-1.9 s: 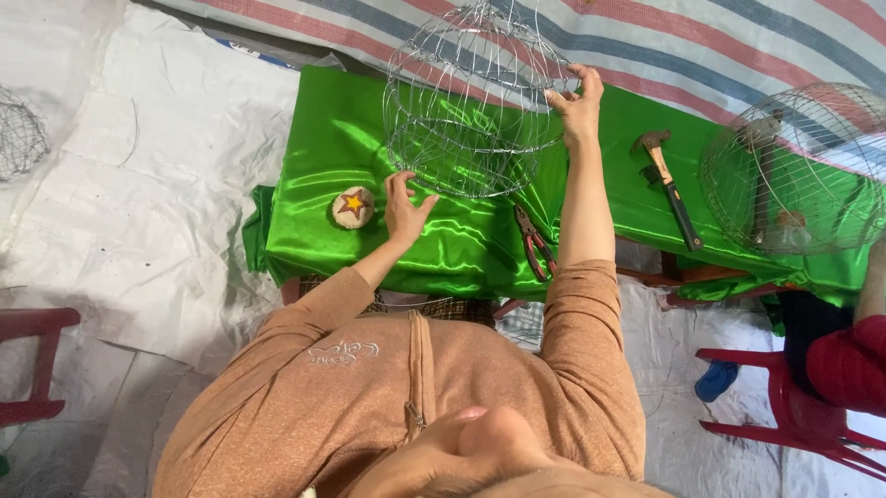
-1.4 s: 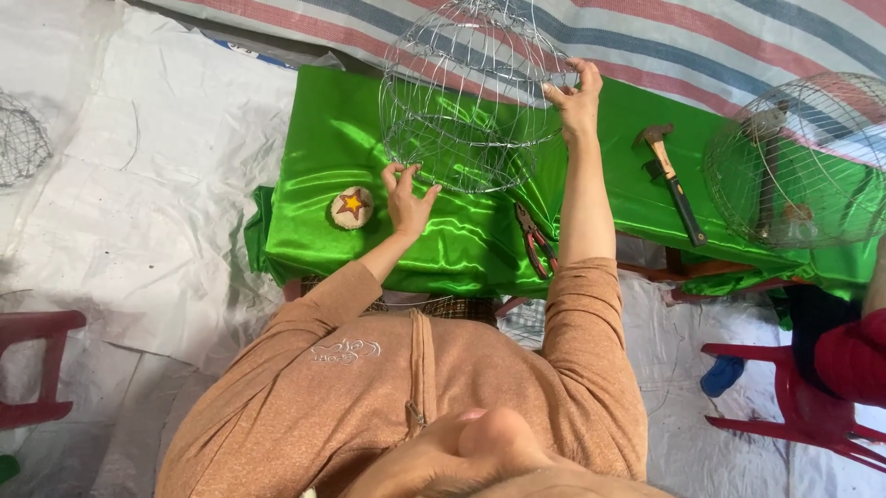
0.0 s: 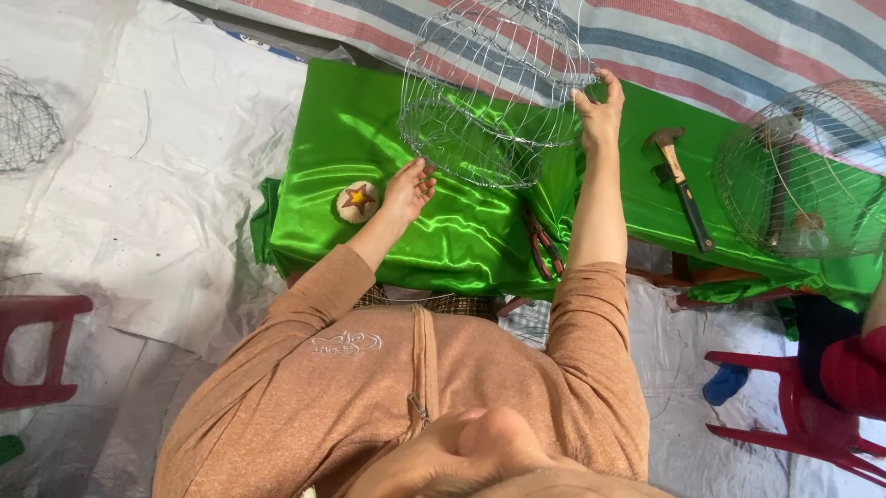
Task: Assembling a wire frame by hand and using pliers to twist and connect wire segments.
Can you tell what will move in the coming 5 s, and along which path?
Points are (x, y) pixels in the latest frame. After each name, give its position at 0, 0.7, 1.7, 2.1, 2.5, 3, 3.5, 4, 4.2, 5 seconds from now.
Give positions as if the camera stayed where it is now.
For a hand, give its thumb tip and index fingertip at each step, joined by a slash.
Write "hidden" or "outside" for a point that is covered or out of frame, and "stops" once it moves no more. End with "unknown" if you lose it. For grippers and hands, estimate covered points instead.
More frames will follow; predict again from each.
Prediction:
round silver wire cage frame: (494, 91) (500, 90) (509, 93) (500, 89) (460, 98) (469, 104) stops
left hand: (423, 163)/(425, 160) (416, 150)/(433, 156) (422, 138)/(436, 155) (408, 135)/(422, 147) (366, 130)/(346, 139) (406, 125)/(404, 112) (412, 113)/(417, 106) (407, 112)/(413, 102) (402, 126)/(402, 111) (444, 161)/(435, 131)
right hand: (570, 85)/(596, 67) (574, 88)/(598, 72) (590, 110)/(613, 99) (575, 105)/(602, 93) (510, 115)/(543, 91) (509, 150)/(551, 115) (431, 131)/(439, 102) (461, 128)/(437, 110) (477, 132)/(479, 118) (475, 160)/(507, 122)

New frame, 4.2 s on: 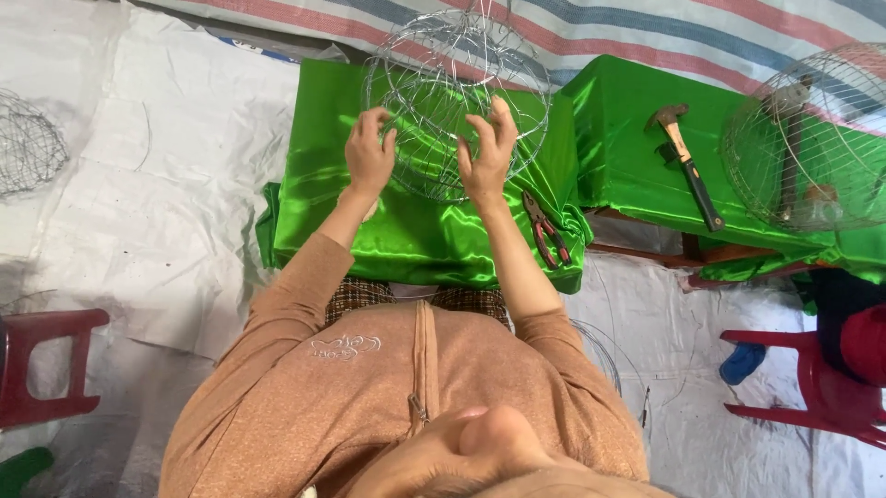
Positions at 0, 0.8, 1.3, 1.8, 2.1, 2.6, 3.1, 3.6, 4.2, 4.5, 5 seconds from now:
round silver wire cage frame: (458, 104) (459, 106) (458, 106) (456, 104) (455, 102) (456, 106) (454, 103) (457, 86) (453, 86) stops
left hand: (391, 129)/(390, 114) (435, 162)/(425, 132) (426, 167)/(420, 149) (439, 193)/(440, 169) (437, 189)/(442, 167) (435, 187)/(435, 170) (435, 177)/(435, 169) (434, 139)/(434, 133) (432, 136)/(433, 133) (425, 133)/(428, 133) (421, 136)/(423, 132)
right hand: (466, 131)/(467, 117) (467, 159)/(497, 118) (511, 171)/(539, 154) (485, 152)/(525, 124) (487, 148)/(512, 119) (488, 189)/(504, 167) (495, 175)/(494, 167) (517, 157)/(531, 142) (492, 170)/(489, 164) (491, 168)/(488, 165) (471, 185)/(473, 171)

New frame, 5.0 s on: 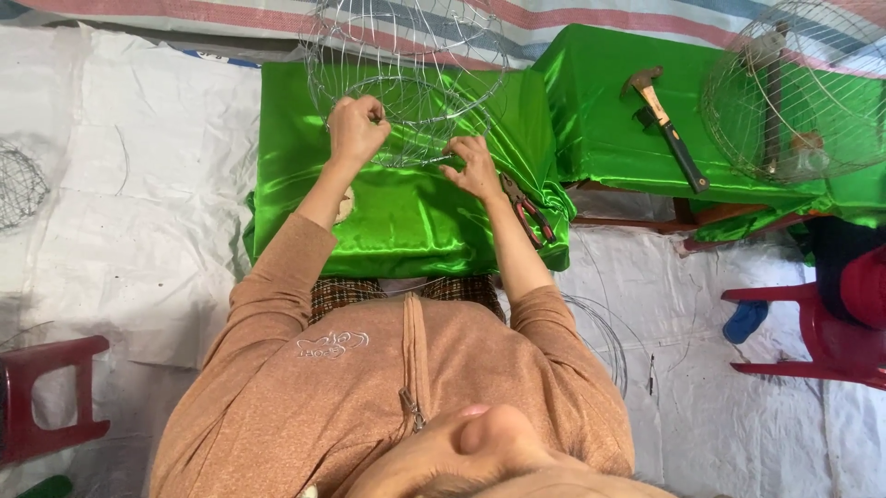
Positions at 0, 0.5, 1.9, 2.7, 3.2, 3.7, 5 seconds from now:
round silver wire cage frame: (406, 65) (405, 65) (407, 68) (406, 100) (410, 99) (407, 96) (412, 92)
left hand: (383, 123)/(385, 119) (385, 125)/(384, 122) (411, 172)/(401, 171) (402, 202)/(394, 197) (401, 209)/(397, 201) (413, 134)/(407, 117) (419, 113)/(412, 112)
right hand: (442, 168)/(443, 154) (441, 166)/(443, 156) (445, 165)/(442, 164) (441, 193)/(440, 187) (448, 152)/(455, 142) (444, 128)/(441, 121) (433, 118)/(437, 95)

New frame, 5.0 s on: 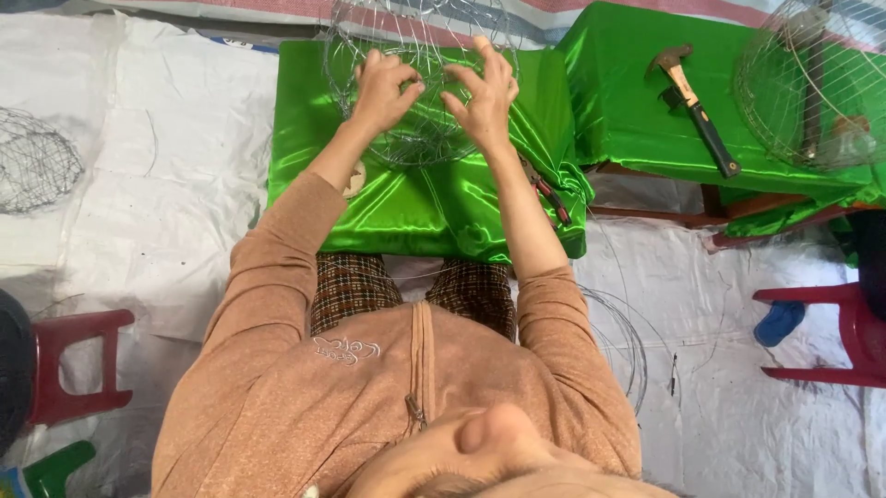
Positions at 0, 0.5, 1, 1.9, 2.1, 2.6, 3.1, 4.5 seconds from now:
round silver wire cage frame: (421, 64) (419, 53) (410, 66) (401, 66) (403, 67) (403, 68) (402, 66) (406, 54)
left hand: (427, 86)/(421, 86) (415, 48)/(400, 56) (405, 87)/(400, 82) (403, 90)/(396, 85) (403, 92)/(397, 88) (403, 91)/(397, 88) (403, 95)/(396, 93) (401, 31)/(393, 20)
right hand: (442, 92)/(446, 66) (485, 153)/(491, 138) (484, 142)/(491, 130) (423, 91)/(424, 82) (425, 93)/(424, 82) (424, 94)/(426, 84) (423, 96)/(425, 80) (424, 30)/(415, 12)

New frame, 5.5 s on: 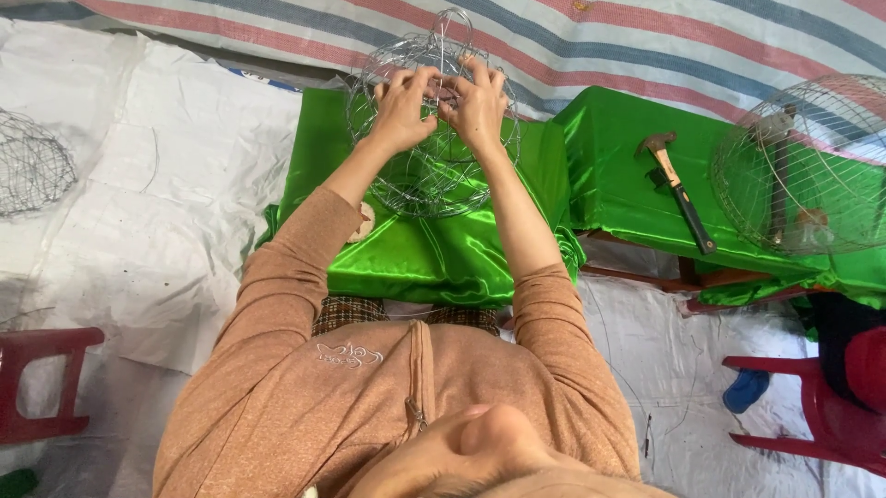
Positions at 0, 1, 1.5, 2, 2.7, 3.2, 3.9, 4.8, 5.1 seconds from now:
left hand: (435, 123)/(443, 76) (433, 116)/(442, 94) (428, 116)/(440, 103) (431, 114)/(442, 96) (434, 161)/(442, 150) (438, 164)/(438, 153) (448, 157)/(438, 161) stops
right hand: (440, 105)/(443, 82) (458, 102)/(455, 91) (462, 108)/(455, 99) (452, 102)/(455, 99) (511, 197)/(517, 185) (449, 157)/(455, 147) (463, 159)/(464, 149) (461, 161)/(469, 135) (477, 154)/(478, 136)

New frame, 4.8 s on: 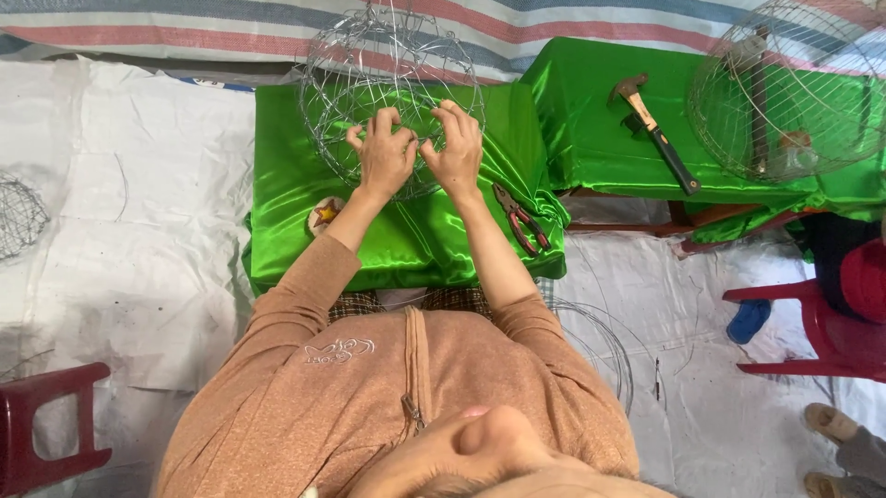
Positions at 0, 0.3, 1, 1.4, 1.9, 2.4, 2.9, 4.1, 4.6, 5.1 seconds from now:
left hand: (412, 139)/(409, 143) (411, 139)/(410, 144) (414, 138)/(410, 126) (409, 133)/(404, 120) (365, 131)/(367, 116) (373, 162)/(377, 152) (386, 171)/(381, 143) (405, 103)/(413, 112) (402, 86)/(407, 100) (397, 74)/(407, 94)
right hand: (429, 140)/(433, 111) (445, 130)/(442, 111) (514, 162)/(509, 152) (491, 176)/(488, 169) (474, 179)/(471, 172) (429, 130)/(427, 123) (394, 92)/(398, 83) (402, 27)/(396, 41) (396, 43)/(401, 61) (397, 54)/(401, 51)

